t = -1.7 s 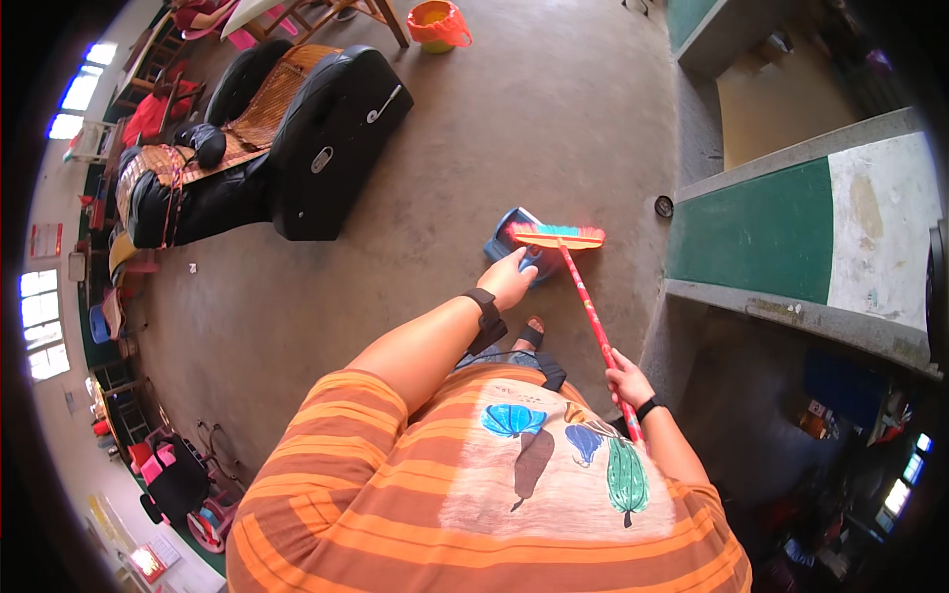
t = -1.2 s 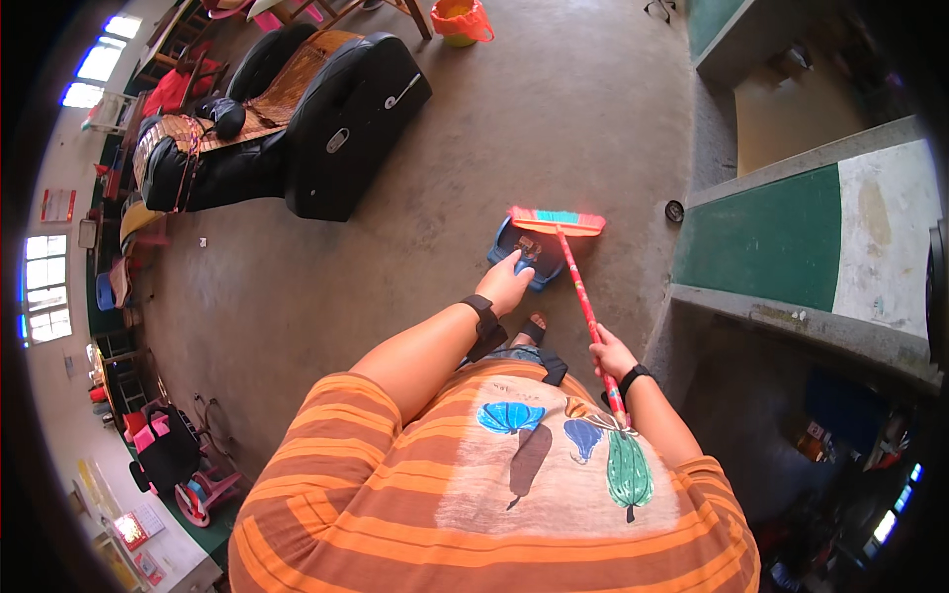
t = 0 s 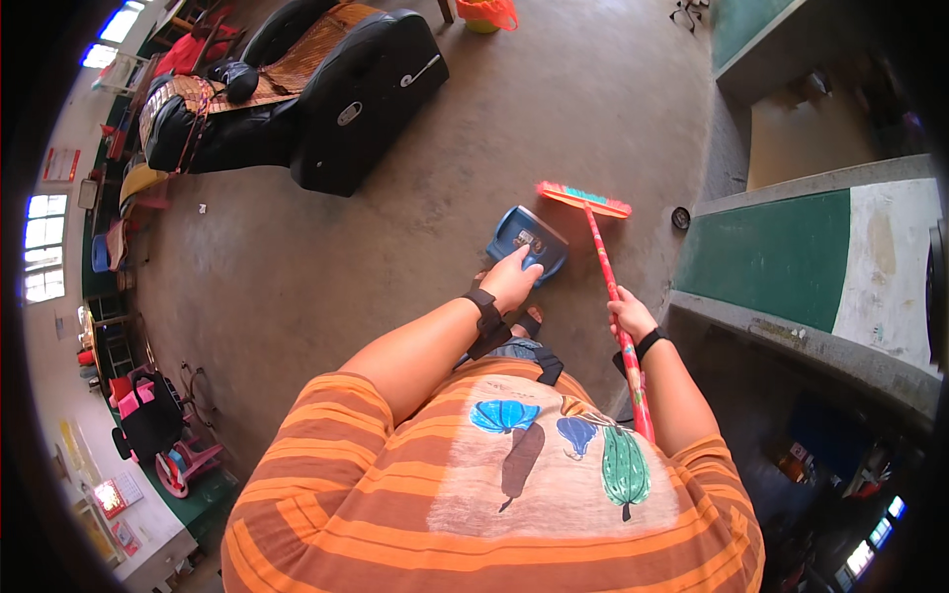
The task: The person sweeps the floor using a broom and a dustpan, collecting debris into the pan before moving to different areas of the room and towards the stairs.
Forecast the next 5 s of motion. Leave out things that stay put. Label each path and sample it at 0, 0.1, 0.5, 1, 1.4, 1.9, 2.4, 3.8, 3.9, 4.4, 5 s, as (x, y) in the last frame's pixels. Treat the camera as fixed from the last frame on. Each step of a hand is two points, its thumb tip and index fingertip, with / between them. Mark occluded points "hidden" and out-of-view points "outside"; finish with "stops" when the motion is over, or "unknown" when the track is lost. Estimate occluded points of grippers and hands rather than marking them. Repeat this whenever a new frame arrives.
red broom: (608, 276) (604, 273) (585, 282) (554, 287) (520, 310) (532, 262) (503, 306) (472, 305) (474, 286) (448, 303) (421, 302)
blue long-handled dustpan: (528, 245) (530, 244) (526, 247) (487, 256) (465, 261) (456, 266) (450, 273) (437, 279) (432, 278) (407, 284) (371, 277)
left hand: (537, 267)/(526, 242) (539, 267)/(527, 241) (537, 270)/(525, 252) (514, 292)/(508, 269) (505, 293)/(504, 276) (460, 296)/(456, 276) (464, 294)/(462, 273) (427, 297)/(429, 280) (414, 299)/(419, 280) (401, 296)/(405, 285) (385, 302)/(387, 281)
right hand: (609, 307)/(607, 294) (604, 302)/(603, 290) (581, 318)/(585, 303) (556, 325)/(562, 312) (536, 347)/(542, 327) (528, 291)/(537, 274) (517, 338)/(525, 315) (500, 344)/(501, 318) (501, 331)/(506, 304) (469, 334)/(471, 310) (427, 338)/(443, 316)

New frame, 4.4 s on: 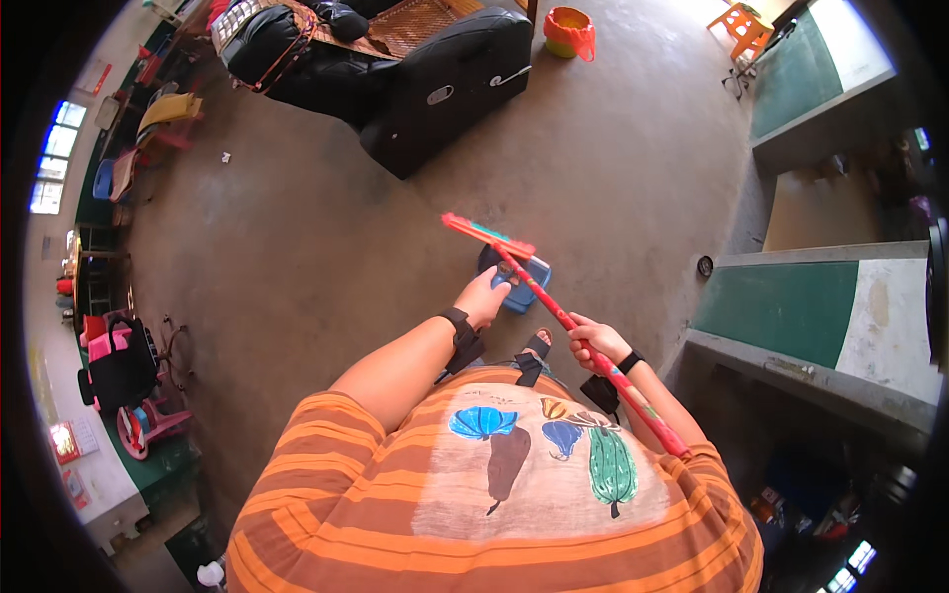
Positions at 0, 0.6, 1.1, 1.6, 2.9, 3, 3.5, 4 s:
red broom: (550, 304) (517, 299) (560, 317) (544, 370) (550, 401) (549, 412) (589, 453) (607, 464)
blue long-handled dustpan: (513, 277) (473, 263) (507, 297) (528, 332) (549, 375) (553, 388) (587, 425) (611, 456)
left hand: (508, 288)/(507, 278) (491, 290)/(487, 271) (494, 328)/(494, 304) (504, 341)/(513, 322) (519, 394)/(536, 370) (525, 398)/(542, 376) (561, 436)/(572, 414) (586, 465)/(592, 445)
right hand: (572, 335)/(566, 314) (524, 334)/(532, 316) (560, 356)/(572, 336) (554, 418)/(558, 394) (522, 435)/(541, 422) (520, 442)/(537, 430) (564, 482)/(577, 467) (584, 482)/(592, 473)

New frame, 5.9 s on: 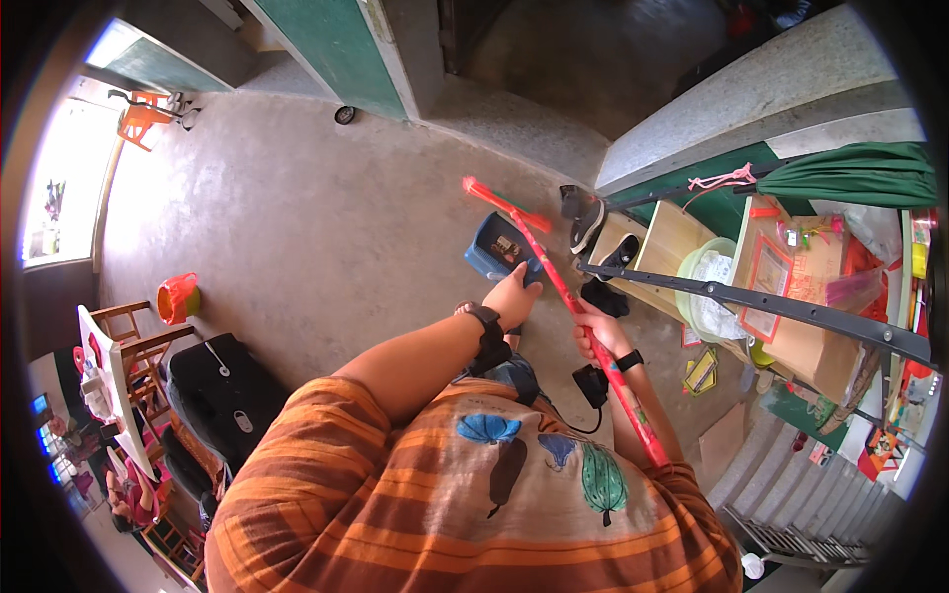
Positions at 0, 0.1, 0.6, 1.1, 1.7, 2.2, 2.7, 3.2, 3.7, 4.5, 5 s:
red broom: (556, 279) (557, 273) (555, 300) (582, 341) (577, 357) (547, 376) (544, 376) (554, 392) (553, 385) (571, 400) (591, 420)
blue long-handled dustpan: (504, 251) (507, 252) (505, 259) (519, 289) (527, 341) (508, 357) (502, 367) (502, 367) (502, 367) (517, 371) (539, 398)
left hand: (539, 286)/(522, 265) (541, 293)/(524, 270) (537, 296)/(522, 274) (541, 331)/(526, 303) (530, 393)/(515, 368) (519, 410)/(506, 384) (601, 574)/(609, 553) outside/(535, 583) (504, 466)/(502, 449) (537, 430)/(518, 403) (549, 455)/(534, 430)
right hand: (576, 315)/(571, 300) (572, 314)/(569, 298) (586, 351)/(582, 330) (611, 379)/(604, 356) (583, 382)/(584, 354) (544, 389)/(546, 376) (549, 397)/(557, 370) (556, 410)/(557, 388) (560, 419)/(569, 386) (588, 435)/(587, 406) (610, 448)/(605, 420)

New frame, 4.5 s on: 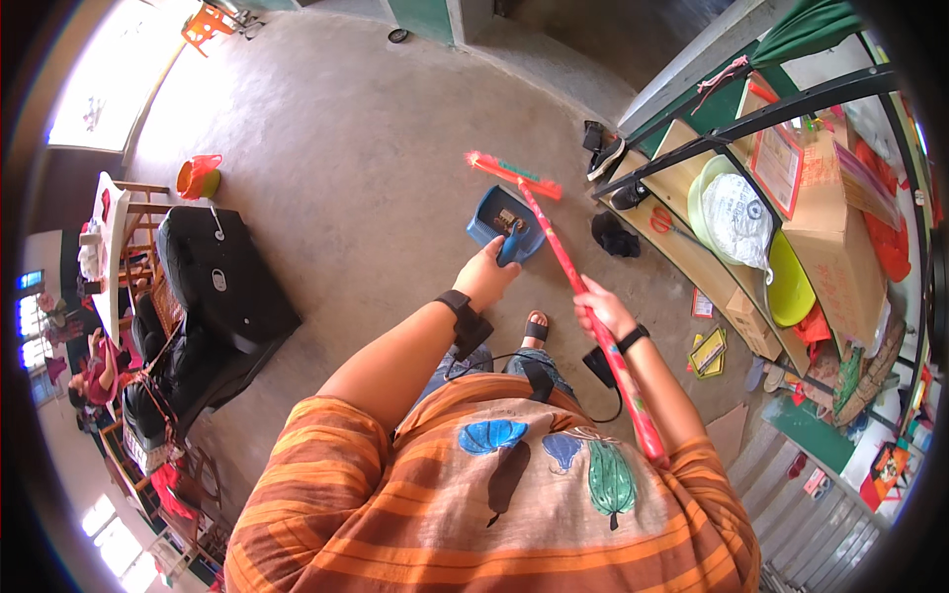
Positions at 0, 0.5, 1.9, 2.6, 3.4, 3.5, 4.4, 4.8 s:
red broom: (562, 256) (584, 300) (600, 312) (588, 304) (564, 328) (571, 346) (604, 374) (587, 336)
blue long-handled dustpan: (507, 225) (527, 261) (537, 284) (534, 288) (521, 313) (525, 323) (551, 340) (544, 352)
left hand: (517, 266)/(500, 241) (528, 304)/(515, 278) (530, 334)/(516, 309) (542, 336)/(524, 311) (564, 375)/(545, 345) (564, 375)/(542, 349) (577, 386)/(554, 363) (566, 398)/(541, 378)
right hand: (578, 299)/(580, 277) (604, 337)/(601, 313) (638, 377)/(630, 348) (616, 359)/(612, 330) (574, 362)/(576, 342) (583, 379)/(585, 357) (638, 403)/(627, 377) (603, 365)/(597, 337)

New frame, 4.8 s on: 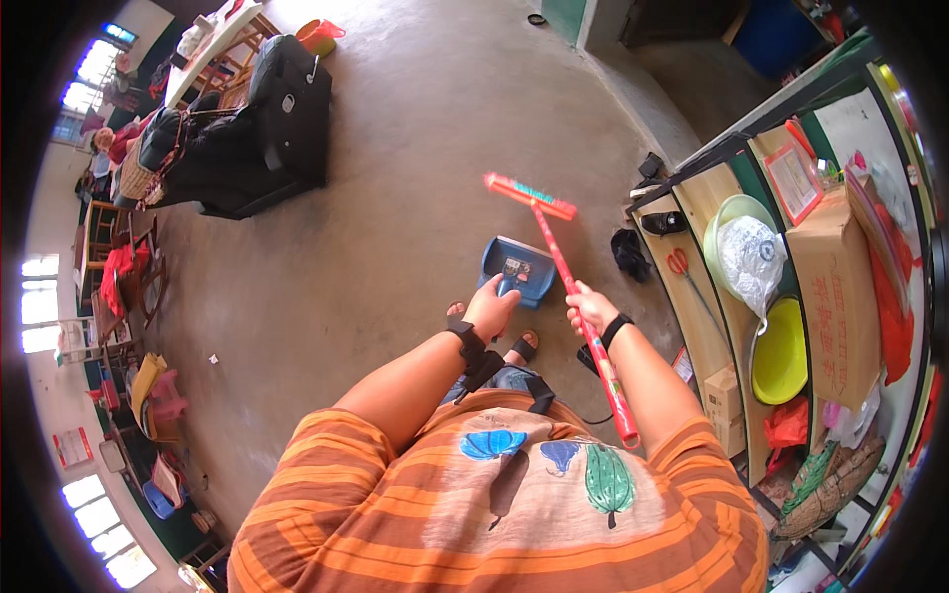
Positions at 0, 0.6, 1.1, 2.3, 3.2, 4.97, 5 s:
red broom: (564, 270) (535, 251) (512, 271) (486, 152) (459, 181) (477, 300) (479, 308)
blue long-handled dustpan: (516, 271) (485, 263) (459, 241) (447, 169) (423, 182) (440, 319) (442, 324)
left hand: (517, 295)/(502, 276) (491, 286)/(478, 267) (477, 263)/(465, 247) (450, 192)/(436, 192) (438, 199)/(427, 200) (454, 342)/(448, 329) (455, 347)/(449, 334)
right hand: (566, 302)/(572, 282) (553, 293)/(558, 273) (560, 320)/(560, 302) (509, 167)/(507, 154) (497, 193)/(490, 182) (497, 319)/(489, 306) (500, 328)/(493, 315)

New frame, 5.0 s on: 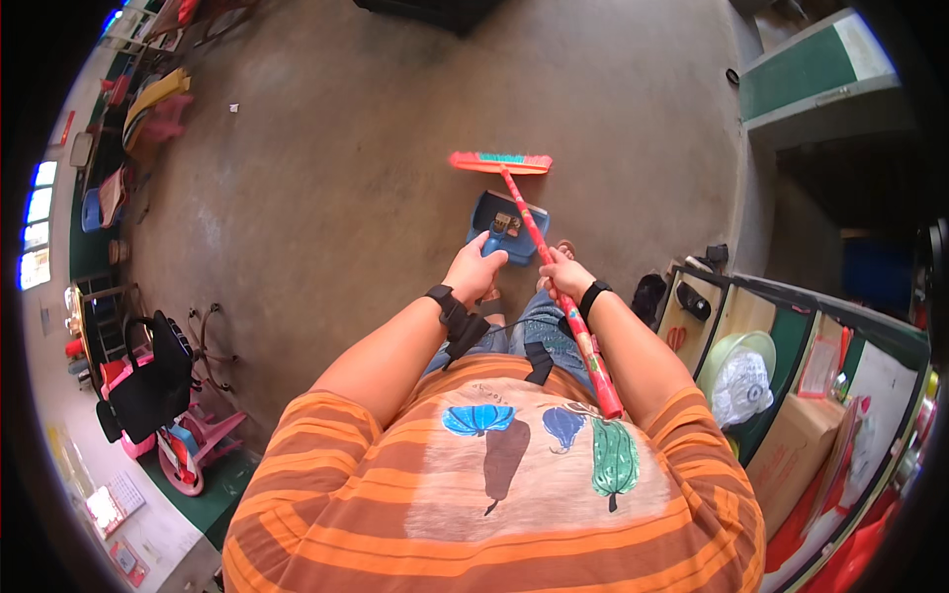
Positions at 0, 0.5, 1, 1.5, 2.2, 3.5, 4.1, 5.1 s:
red broom: (538, 240) (534, 278) (546, 344) (569, 348) (580, 321) (609, 351) (601, 374) (582, 420)
blue long-handled dustpan: (507, 227) (491, 251) (515, 300) (545, 329) (524, 331) (570, 343) (574, 356) (575, 376)
left hand: (503, 255)/(503, 240) (498, 286)/(497, 270) (503, 318)/(503, 311) (536, 355)/(536, 330) (511, 370)/(511, 335) (558, 388)/(561, 357) (554, 393)/(562, 363) (572, 384)/(579, 363)
right hand: (543, 271)/(542, 255) (553, 327)/(559, 298) (563, 382)/(565, 353) (567, 376)/(571, 350) (571, 348)/(578, 329) (596, 381)/(607, 364) (584, 414)/(596, 397) (568, 466)/(578, 447)

